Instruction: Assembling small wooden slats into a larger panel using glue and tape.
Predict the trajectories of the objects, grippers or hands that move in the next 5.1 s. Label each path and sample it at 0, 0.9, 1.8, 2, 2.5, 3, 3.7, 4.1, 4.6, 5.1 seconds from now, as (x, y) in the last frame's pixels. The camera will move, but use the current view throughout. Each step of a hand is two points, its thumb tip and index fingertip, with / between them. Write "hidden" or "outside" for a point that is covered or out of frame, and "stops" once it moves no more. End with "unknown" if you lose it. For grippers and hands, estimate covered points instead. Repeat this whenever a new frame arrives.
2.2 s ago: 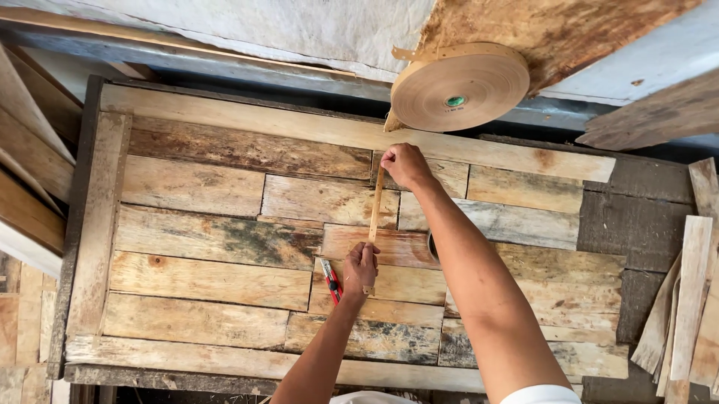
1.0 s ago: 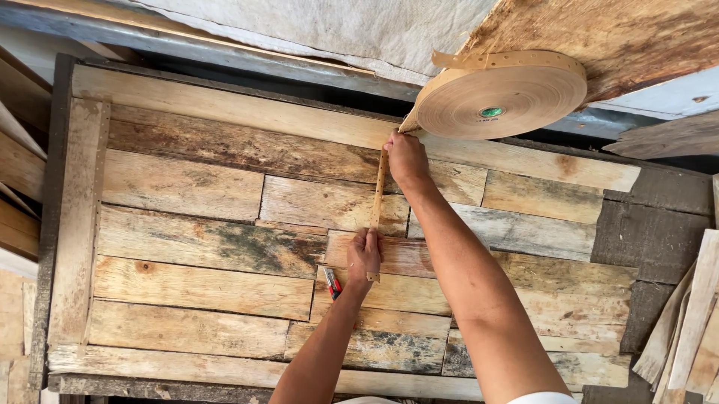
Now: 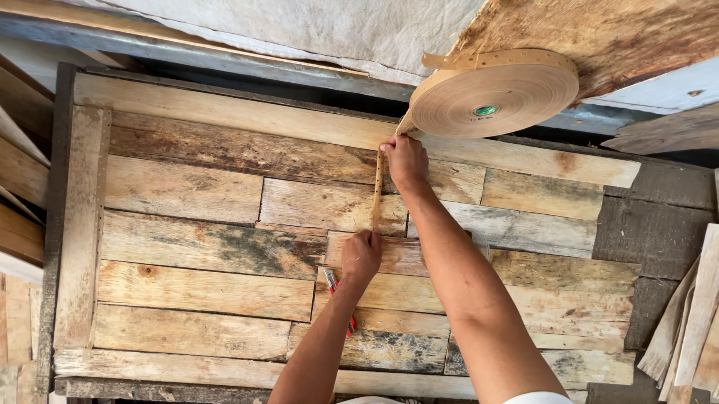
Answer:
left hand: (378, 230)/(375, 244) (366, 181)/(367, 150) (368, 183)/(370, 146) stops
right hand: (381, 144)/(386, 147) (383, 144)/(390, 148) (383, 143)/(390, 148) (384, 144)/(392, 147) (390, 151)/(396, 157) (382, 144)/(391, 157) (378, 144)/(391, 159) (379, 144)/(393, 160) (382, 146)/(392, 157) (385, 151)/(398, 166)

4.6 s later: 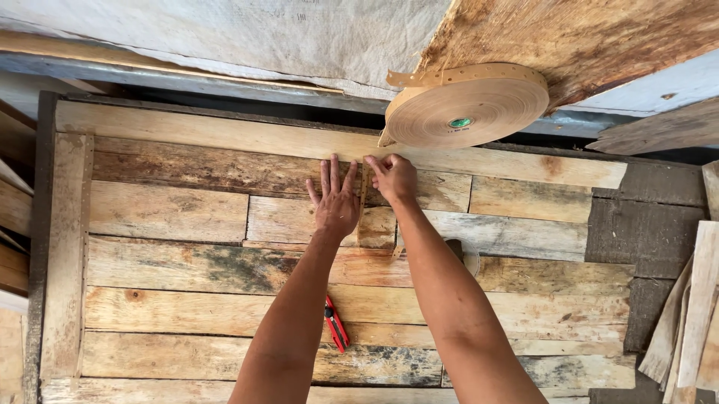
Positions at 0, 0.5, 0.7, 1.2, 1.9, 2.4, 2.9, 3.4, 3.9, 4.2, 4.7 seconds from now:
right hand: (367, 159)/(377, 170) (369, 164)/(384, 178) (364, 167)/(384, 179) (361, 170)/(385, 177) (362, 175)/(384, 178) (363, 177)/(384, 177) (362, 182)/(383, 177) (360, 190)/(384, 176) stops

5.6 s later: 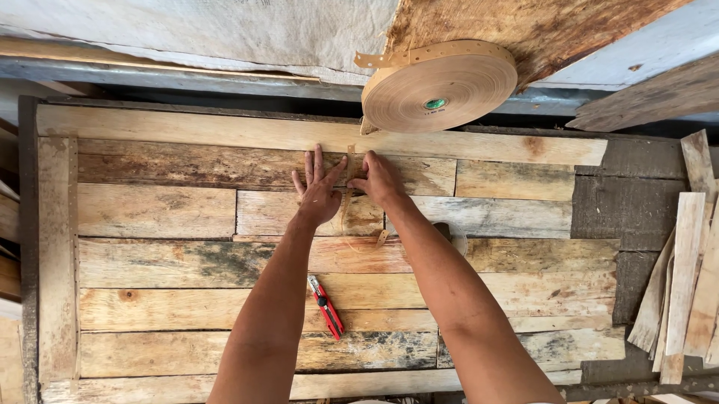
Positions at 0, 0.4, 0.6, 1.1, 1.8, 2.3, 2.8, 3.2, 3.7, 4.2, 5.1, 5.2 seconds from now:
right hand: (346, 186)/(367, 170) (345, 170)/(366, 170) (346, 161)/(368, 169) (343, 156)/(371, 167) (348, 160)/(365, 171) (349, 178)/(369, 174) (349, 176)/(367, 171) (344, 182)/(366, 174) (343, 194)/(366, 173) (342, 204)/(364, 167) stops

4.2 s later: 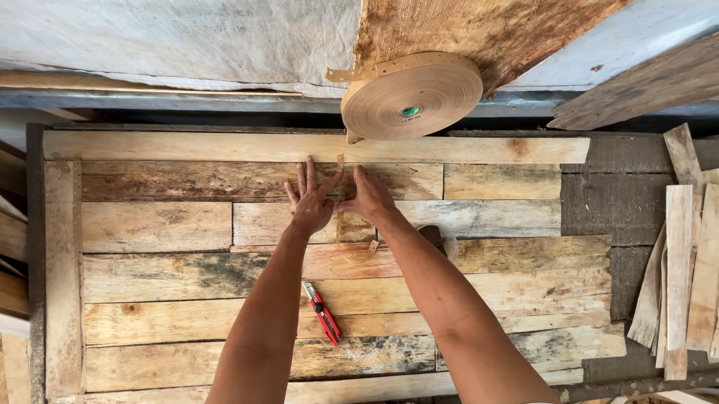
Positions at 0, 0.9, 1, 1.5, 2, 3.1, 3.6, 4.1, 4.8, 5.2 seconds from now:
brown paper tape strip: (340, 194) (341, 195) (341, 194) (342, 194) (342, 194) (342, 188) (339, 179) stops
left hand: (325, 205)/(341, 173) (324, 205)/(330, 163) (324, 206)/(330, 163) (324, 207)/(327, 161) (324, 205)/(327, 161) (345, 226)/(340, 230) (371, 235)/(367, 236) (328, 214)/(325, 201) (328, 213)/(329, 208) (329, 216)/(323, 197)
right hand: (337, 212)/(357, 176) (338, 210)/(358, 166) (338, 209)/(358, 169) (343, 193)/(359, 181) (337, 189)/(360, 181) (336, 209)/(359, 166) (336, 210)/(361, 165) (337, 209)/(359, 170) (339, 205)/(362, 174) (340, 194)/(362, 182)

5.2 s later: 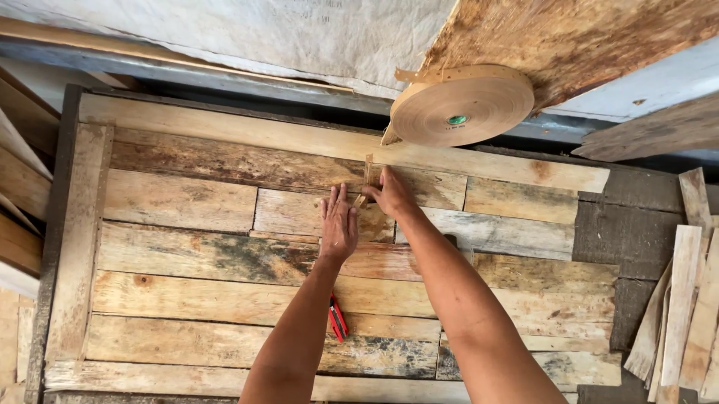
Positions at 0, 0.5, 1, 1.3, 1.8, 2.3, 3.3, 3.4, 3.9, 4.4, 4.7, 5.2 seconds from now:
short brown paper tape piece: (358, 202) (360, 205) (362, 204) hidden hidden hidden hidden hidden hidden (358, 223) (359, 245) (362, 271)
left hand: (352, 209)/(347, 190) (353, 210)/(351, 199) (355, 211)/(354, 204) (348, 221)/(344, 215) (351, 220)/(342, 208) (351, 222)/(344, 209) (351, 222)/(347, 211) (351, 221)/(347, 209) (349, 217)/(346, 211) (351, 234)/(348, 233) (347, 249)/(344, 252) (360, 271)/(355, 276)
right hand: (361, 191)/(384, 182) (361, 183)/(384, 184) (363, 178)/(382, 185) (361, 177)/(382, 185) (363, 177)/(382, 185) (362, 177)/(382, 185) (356, 195)/(383, 184) (357, 197)/(383, 183) (358, 194)/(382, 184) (369, 207)/(374, 205) (373, 248)/(371, 243) (368, 277)/(366, 270)

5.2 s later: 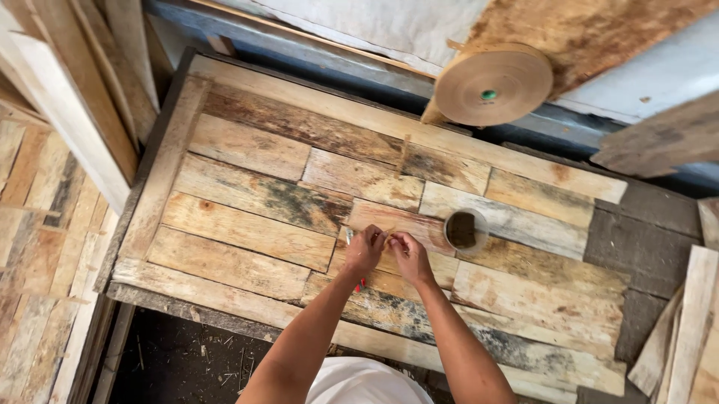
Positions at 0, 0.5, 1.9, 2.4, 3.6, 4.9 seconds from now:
short brown paper tape piece: (388, 235) (403, 253) (328, 217) (328, 215) (323, 215) (357, 233)
clear plastic cup with dark sponge: (465, 230) (470, 236) (418, 228) (406, 224) stops
left hand: (386, 233)/(380, 238) (402, 255)/(396, 261) (320, 219)/(319, 218) (320, 220)/(320, 217) (317, 217)/(317, 218) (341, 241)/(343, 248)
right hand: (392, 241)/(391, 236) (482, 252)/(498, 253) (423, 248)/(435, 239) (349, 221)/(351, 209) (339, 223)/(346, 203) (357, 240)/(370, 232)

